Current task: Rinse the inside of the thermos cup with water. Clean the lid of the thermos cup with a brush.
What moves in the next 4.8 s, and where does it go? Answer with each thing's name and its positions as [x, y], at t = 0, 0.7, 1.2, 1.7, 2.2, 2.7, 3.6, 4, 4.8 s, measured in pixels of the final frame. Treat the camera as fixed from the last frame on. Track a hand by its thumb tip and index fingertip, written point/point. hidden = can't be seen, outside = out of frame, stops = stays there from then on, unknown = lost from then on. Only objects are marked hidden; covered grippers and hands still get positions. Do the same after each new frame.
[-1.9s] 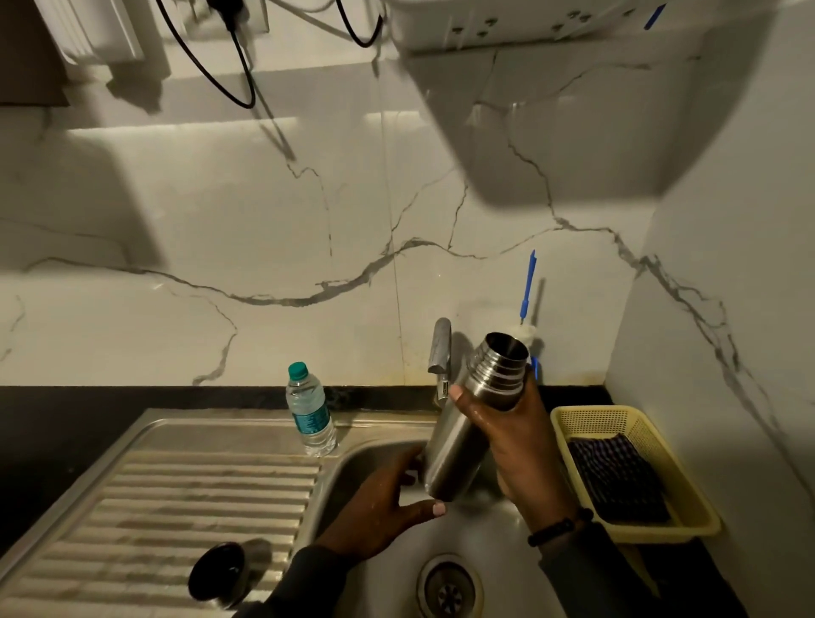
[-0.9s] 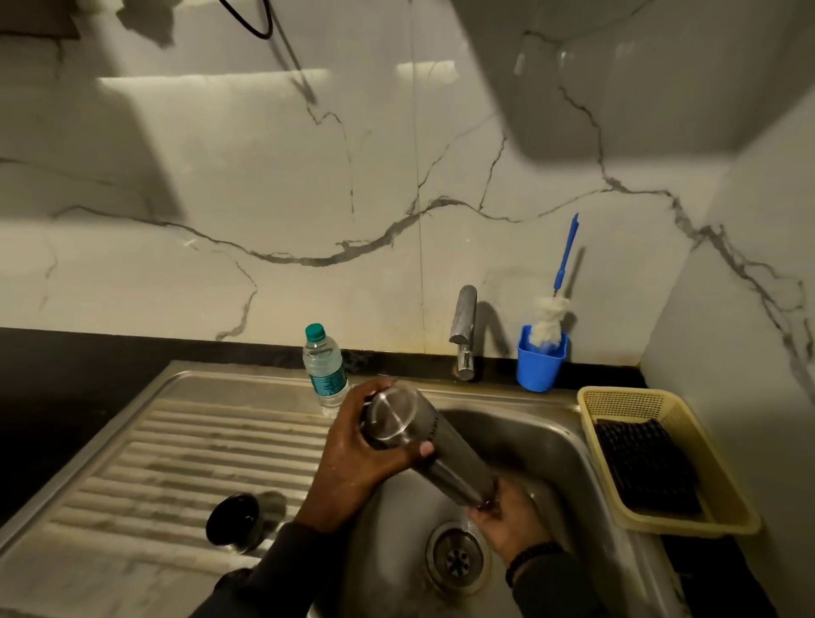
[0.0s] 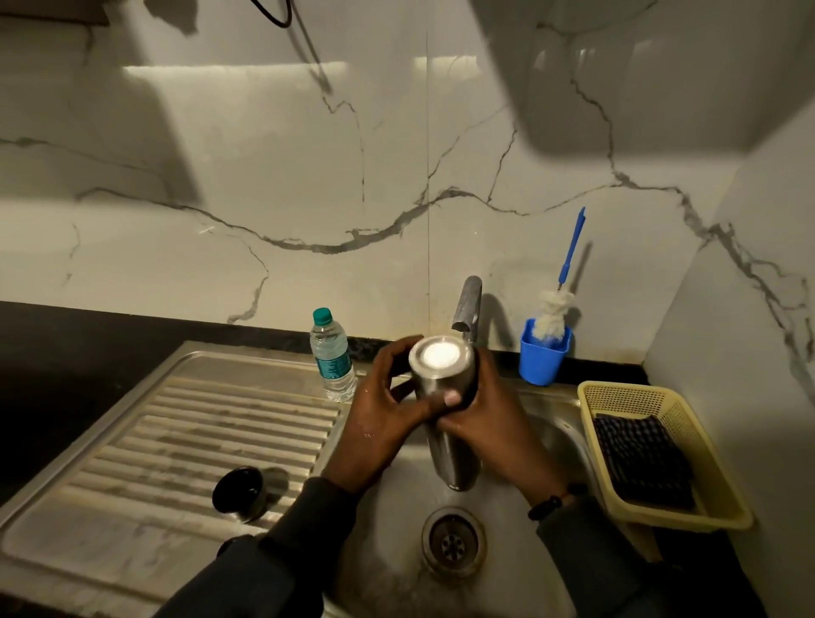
stainless steel thermos body: [448, 410] [442, 420] [396, 417] [301, 385] [268, 382] stops
steel cup lid with black lining: [241, 493] [241, 493] [241, 493] [241, 493] [241, 493] [241, 493] [235, 492] [256, 454] [446, 401]
left hand: [453, 390]/[426, 338] [409, 379]/[428, 385] [377, 416]/[367, 372] [263, 380]/[271, 369] [208, 497]/[214, 474] [212, 509]/[216, 483] [234, 523]/[239, 458] [269, 480]/[264, 430] [458, 426]/[444, 383]
right hand: [418, 405]/[447, 343] [413, 455]/[437, 388] [361, 428]/[386, 360] [262, 382]/[299, 326] [237, 382]/[268, 331] [240, 386]/[271, 329] [270, 319]/[305, 305] [344, 349]/[350, 340] [568, 321]/[544, 302]

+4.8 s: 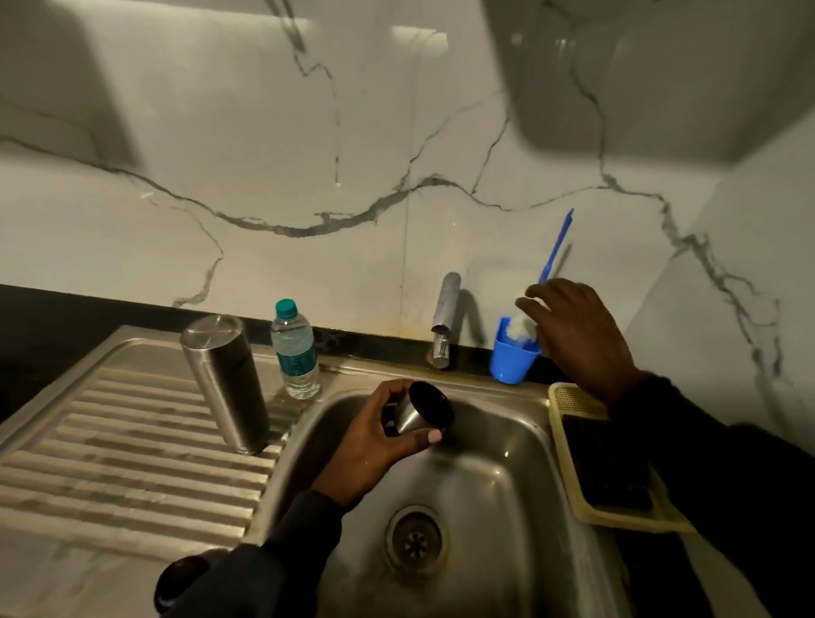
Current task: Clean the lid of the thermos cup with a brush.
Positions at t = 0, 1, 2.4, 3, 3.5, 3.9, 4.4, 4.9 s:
steel cup lid with black lining: [423, 408] [427, 394] [395, 327] [380, 284] [377, 304] [375, 293] [363, 282] [386, 288]
blue and white bottle brush: [540, 285] [577, 271] [504, 420] [473, 405] [523, 353] [500, 361] [485, 393] [531, 356]
left hand: [436, 437]/[421, 389] [439, 417]/[423, 378] [386, 301]/[408, 313] [373, 251]/[399, 263] [352, 277]/[388, 279] [351, 266]/[388, 268] [334, 252]/[363, 266] [353, 264]/[394, 268]
right hand: [549, 325]/[526, 306] [555, 285]/[544, 290] [451, 398]/[437, 329] [419, 321]/[412, 349] [452, 334]/[438, 262] [444, 321]/[443, 281] [432, 373]/[428, 335] [452, 341]/[415, 262]

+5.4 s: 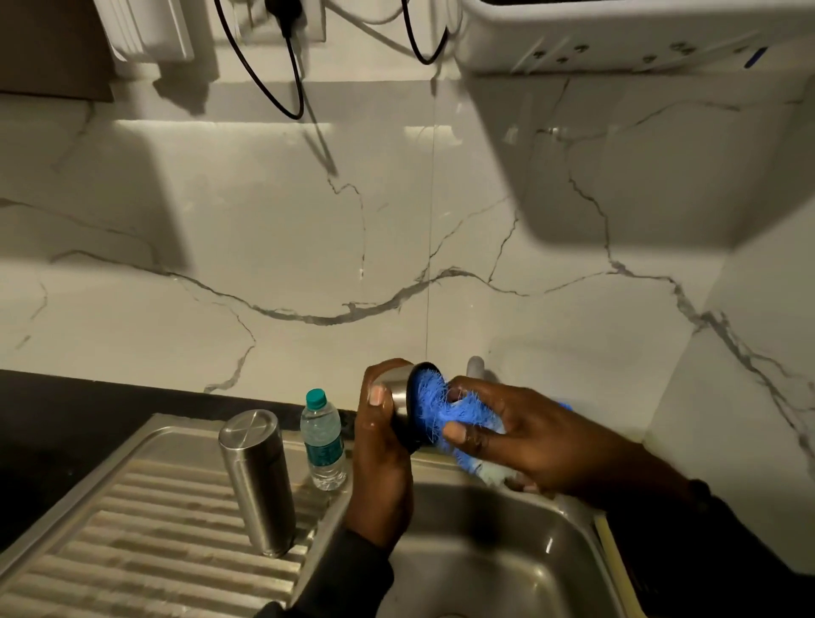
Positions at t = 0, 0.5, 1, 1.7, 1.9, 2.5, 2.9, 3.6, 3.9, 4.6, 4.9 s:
steel cup lid with black lining: [407, 401] [390, 387] [418, 396] [419, 406] [422, 406] [410, 413] [426, 414] [430, 429] [425, 441] [424, 397] [424, 427]
blue and white bottle brush: [516, 474] [486, 465] [510, 459] [528, 454] [508, 465] [497, 477] [516, 490] [518, 459] [546, 506] [535, 507] [550, 519]
left hand: [385, 381]/[425, 376] [401, 392]/[382, 369] [426, 409]/[427, 379] [430, 420]/[434, 380] [419, 397]/[441, 380] [435, 400]/[450, 390] [450, 447]/[430, 390] [470, 452]/[427, 389] [466, 462]/[434, 400] [467, 427]/[418, 379] [452, 443]/[419, 412]
right hand: [439, 425]/[428, 405] [457, 443]/[470, 401] [480, 420]/[494, 388] [501, 421]/[506, 388] [481, 439]/[487, 399] [471, 430]/[474, 406] [491, 430]/[486, 415] [463, 443]/[474, 411] [469, 454]/[479, 419] [487, 419]/[476, 425] [507, 453]/[516, 444]

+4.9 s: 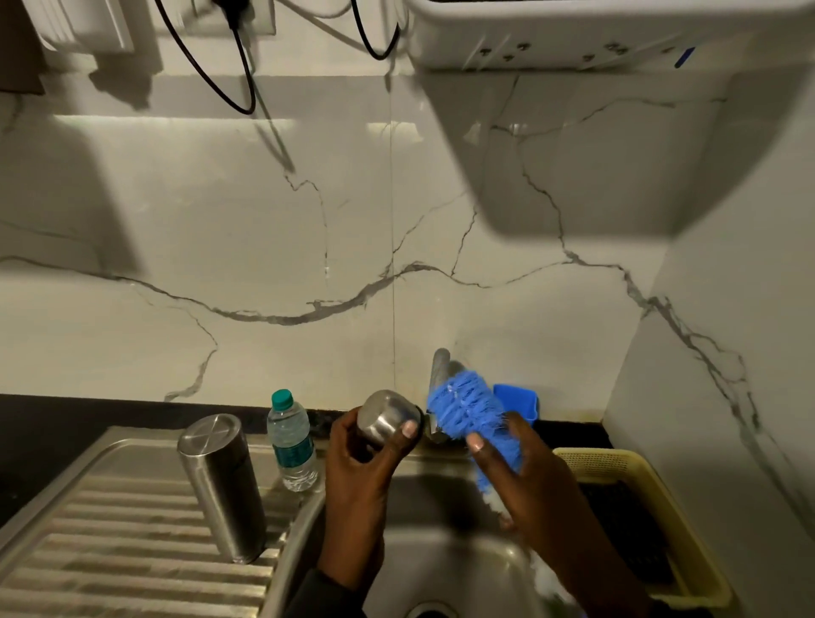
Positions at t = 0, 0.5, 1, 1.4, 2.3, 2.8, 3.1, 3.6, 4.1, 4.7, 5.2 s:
steel cup lid with black lining: [388, 419] [435, 465] [452, 459] [440, 460] [427, 463] [419, 451] [423, 455] [430, 450] [429, 449] [438, 441] [450, 453]
blue and white bottle brush: [507, 497] [615, 470] [598, 356] [538, 353] [548, 358] stops
left hand: [415, 433]/[384, 405] [465, 494]/[431, 449] [479, 487]/[446, 444] [465, 488]/[437, 444] [453, 482]/[423, 445] [442, 471]/[416, 433] [446, 475]/[421, 435] [453, 471]/[427, 433] [449, 468]/[426, 430] [440, 417]/[440, 422] [461, 457]/[446, 426]
right hand: [469, 438]/[477, 429] [552, 438]/[546, 403] [571, 398]/[558, 394] [520, 381]/[513, 379] [463, 427]/[463, 425] [442, 433]/[435, 432] [439, 432]/[434, 432] [439, 442]/[432, 428] [458, 428]/[431, 438] [451, 413]/[435, 415] [454, 429]/[435, 446]

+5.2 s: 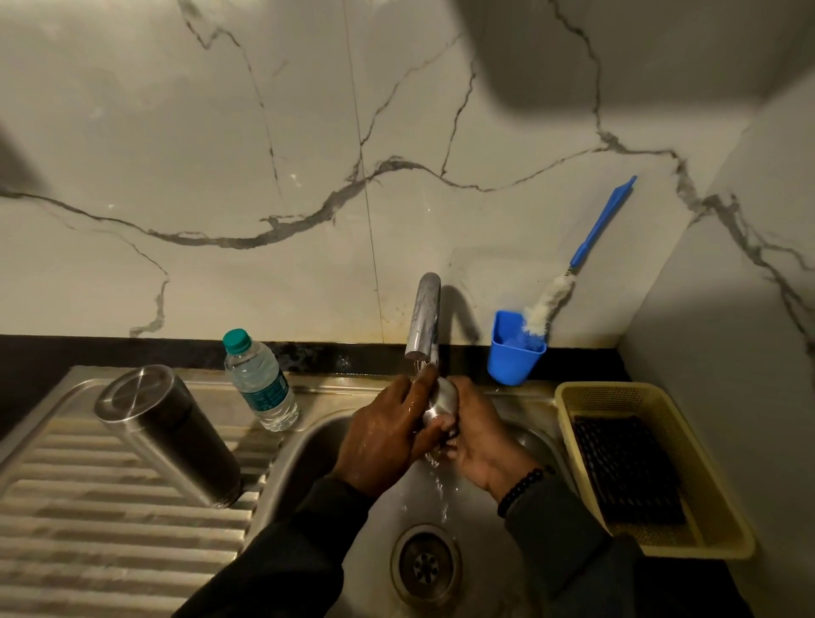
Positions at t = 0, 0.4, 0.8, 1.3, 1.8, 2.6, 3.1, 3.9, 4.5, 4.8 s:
steel cup lid with black lining: [438, 401] [439, 403] [430, 407] [421, 403] [423, 390] [408, 392] [414, 385] [409, 430] [392, 441] [391, 419]
left hand: [449, 409]/[435, 369] [443, 378]/[446, 371] [447, 408]/[431, 384] [438, 424]/[426, 372] [434, 423]/[417, 373] [431, 414]/[414, 367] [421, 442]/[398, 376] [420, 445]/[405, 400] [407, 451]/[383, 421] [406, 432]/[380, 396]
right hand: [443, 373]/[419, 394] [450, 375]/[418, 393] [440, 376]/[414, 396] [429, 366]/[414, 363] [398, 406]/[414, 361] [411, 380]/[414, 363] [397, 402]/[411, 355] [435, 410]/[426, 427] [423, 351]/[410, 351] [428, 348]/[420, 352]

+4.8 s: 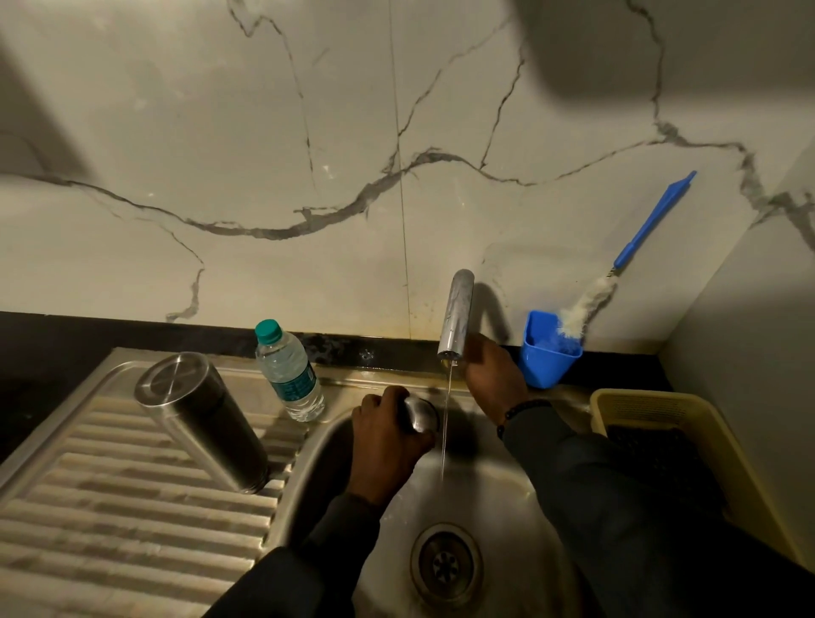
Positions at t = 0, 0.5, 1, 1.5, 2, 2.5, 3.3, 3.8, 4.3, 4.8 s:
steel cup lid with black lining: [418, 417] [426, 421] [464, 410] [533, 392] [455, 492] [353, 532] [202, 573] [204, 577] stops
black thermos stopper: hidden hidden hidden hidden outside outside outside outside [252, 579] [490, 483]
left hand: [432, 430]/[408, 393] [444, 439]/[416, 399] [482, 456]/[461, 390] [507, 484]/[495, 387] [393, 546]/[399, 520] [299, 585]/[303, 563] outside outside [259, 610]/[262, 546] [501, 504]/[490, 452]
right hand: [458, 347]/[450, 350] [456, 385]/[447, 376] [442, 420]/[463, 382] [516, 447]/[490, 367] [439, 530]/[434, 498] [323, 565]/[329, 511] [198, 614]/[185, 541] [207, 604]/[191, 549] [360, 528]/[354, 516] [597, 410]/[589, 408]

